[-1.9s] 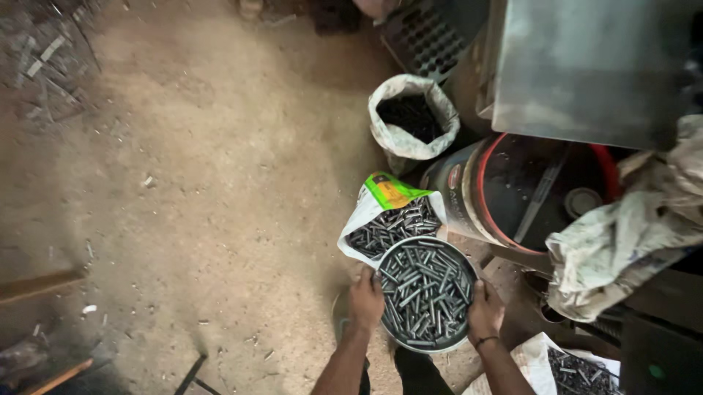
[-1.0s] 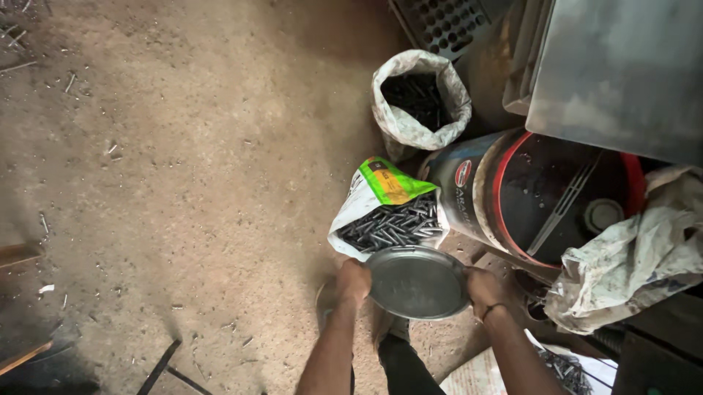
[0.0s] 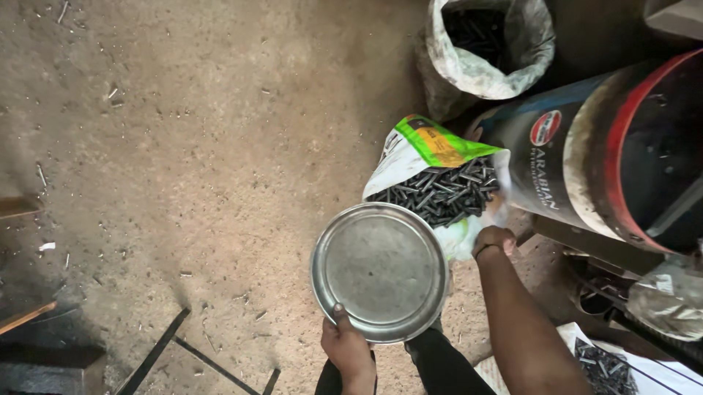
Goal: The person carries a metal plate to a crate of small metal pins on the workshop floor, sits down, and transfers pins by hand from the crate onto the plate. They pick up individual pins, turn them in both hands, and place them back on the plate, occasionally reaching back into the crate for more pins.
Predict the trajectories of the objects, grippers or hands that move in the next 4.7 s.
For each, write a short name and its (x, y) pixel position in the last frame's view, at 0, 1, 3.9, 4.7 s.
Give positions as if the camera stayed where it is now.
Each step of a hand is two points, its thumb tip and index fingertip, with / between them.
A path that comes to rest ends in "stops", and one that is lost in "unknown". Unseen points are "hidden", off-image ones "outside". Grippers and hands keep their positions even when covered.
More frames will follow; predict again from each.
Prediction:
round steel plate: (379, 272) (359, 257) outside outside
left hand: (338, 307)/(349, 306) (327, 300)/(342, 300) outside outside
right hand: (485, 203)/(501, 215) (429, 252)/(438, 229) outside outside

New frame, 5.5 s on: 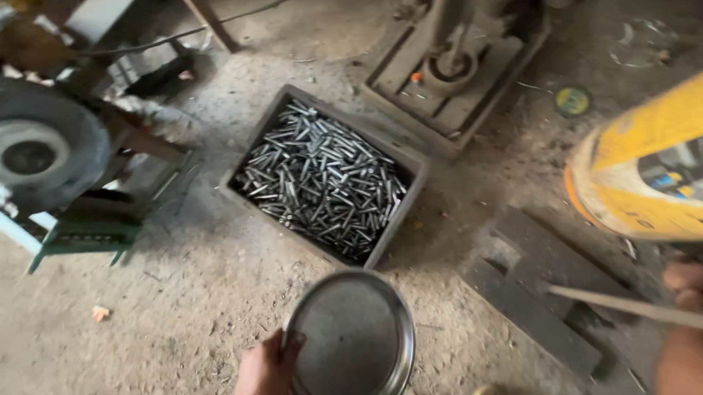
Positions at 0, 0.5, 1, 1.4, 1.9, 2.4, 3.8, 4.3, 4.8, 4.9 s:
round steel plate: (348, 336) (333, 333) (270, 314) (272, 277) (257, 282) stops
single metal pin: hidden hidden hidden (506, 301) (312, 274) hidden (249, 305) stops
left hand: (298, 333)/(288, 341) (287, 329)/(278, 340) (223, 310)/(220, 323) (233, 291)/(224, 293) (302, 290)/(300, 263) (280, 284)/(270, 274) (330, 217)/(323, 208) stops

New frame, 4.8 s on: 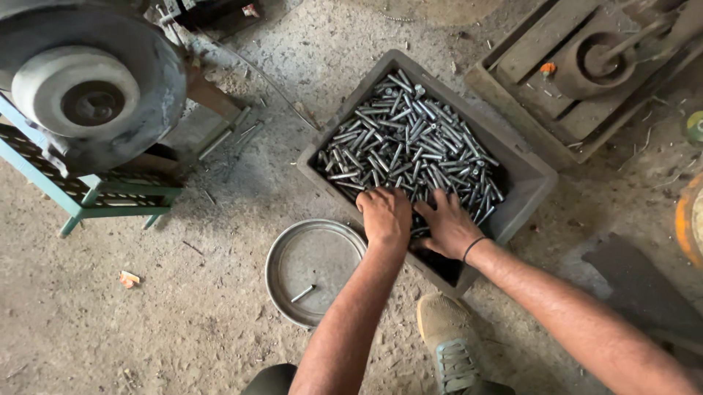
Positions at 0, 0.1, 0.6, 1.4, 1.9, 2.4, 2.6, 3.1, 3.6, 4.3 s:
handful of metal pins: hidden hidden (421, 221) (419, 221) (419, 220) (326, 265) (320, 266) stops
left hand: (396, 201)/(387, 198) (397, 203)/(386, 200) (397, 204)/(387, 202) (390, 192)/(388, 193) (399, 233)/(386, 216) (325, 271)/(312, 253) (300, 256)/(290, 238) (414, 233)/(402, 195) (420, 213)/(419, 198) (424, 216)/(422, 213)
right hand: (422, 244)/(418, 204) (422, 243)/(419, 205) (420, 241)/(426, 211) (429, 240)/(426, 218) (442, 232)/(441, 209) (341, 280)/(336, 259) (369, 261)/(357, 247) (465, 212)/(470, 161) (446, 209)/(464, 149) (444, 211)/(452, 166)

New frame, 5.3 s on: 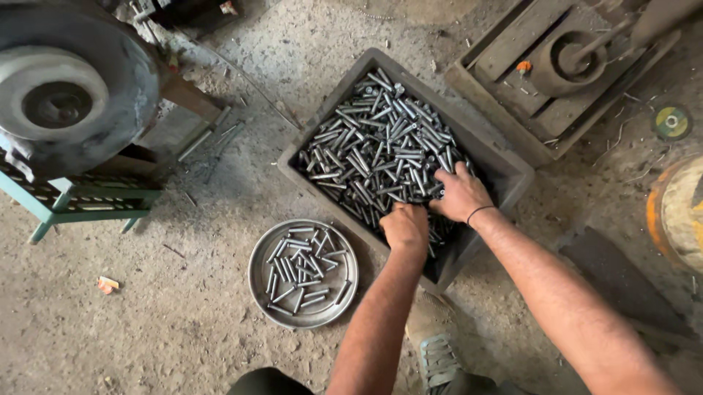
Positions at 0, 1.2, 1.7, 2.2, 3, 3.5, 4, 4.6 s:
handful of metal pins: (429, 203) (303, 269) (326, 271) hidden hidden hidden hidden hidden
single metal pin: hidden hidden hidden hidden (403, 213) (362, 266) (342, 270) (334, 279)
left hand: (412, 212)/(411, 215) (292, 269)/(295, 252) (319, 245)/(313, 230) (280, 243)/(278, 234) (266, 243)/(265, 233) (343, 268)/(339, 262) (324, 264)/(327, 287) (308, 272)/(313, 282)
right hand: (431, 204)/(437, 174) (324, 304)/(310, 266) (412, 228)/(416, 220) (406, 220)/(413, 218) (398, 216)/(404, 210) (349, 276)/(348, 260) (339, 292)/(333, 271) (335, 292)/(331, 278)

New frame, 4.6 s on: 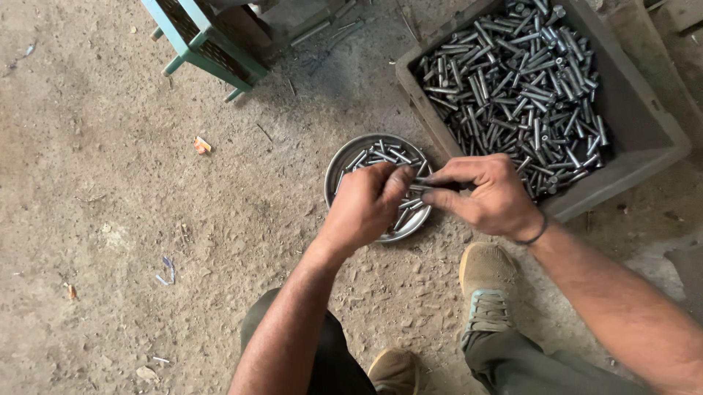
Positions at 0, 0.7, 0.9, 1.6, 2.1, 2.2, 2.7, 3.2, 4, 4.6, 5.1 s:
single metal pin: (428, 187) (414, 233) (419, 257) hidden hidden hidden hidden hidden hidden hidden hidden
single metal pin: hidden hidden hidden hidden hidden hidden hidden (420, 168) (431, 200) (411, 215) hidden
left hand: (407, 170)/(403, 186) (401, 222)/(394, 234) (369, 211)/(366, 221) (364, 203)/(351, 197) (370, 209)/(360, 200) (367, 205)/(357, 194) (358, 201)/(346, 190) (383, 197)/(375, 186) (410, 195)/(409, 193) (398, 196)/(385, 216) (365, 190)/(363, 192)
right hand: (427, 198)/(425, 185) (412, 248)/(406, 244) (412, 268)/(407, 261) (399, 240)/(392, 194) (401, 178)/(414, 179) (398, 183)/(413, 182) (403, 186)/(414, 181) (411, 175)/(411, 178) (416, 207)/(415, 191) (413, 222)/(411, 215) (414, 267)/(411, 244)

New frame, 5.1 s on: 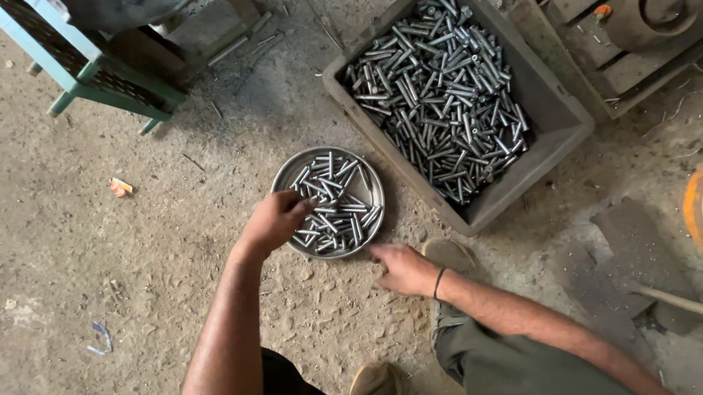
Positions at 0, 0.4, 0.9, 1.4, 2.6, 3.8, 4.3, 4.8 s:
handful of metal pins: hidden hidden hidden (464, 165) (462, 158) (440, 135) (333, 181) (329, 194)
left hand: (314, 207)/(313, 209) (356, 203)/(356, 195) (459, 176)/(453, 156) (457, 180)/(450, 166) (454, 164)/(446, 155) (435, 168)/(424, 151) (323, 200)/(320, 194) (309, 195)/(310, 188)
right hand: (377, 275)/(370, 252) (484, 175)/(498, 135) (475, 172)/(477, 128) (465, 168)/(465, 138) (467, 164)/(464, 141) (443, 159)/(437, 141) (341, 187)/(330, 174) (366, 186)/(345, 180)

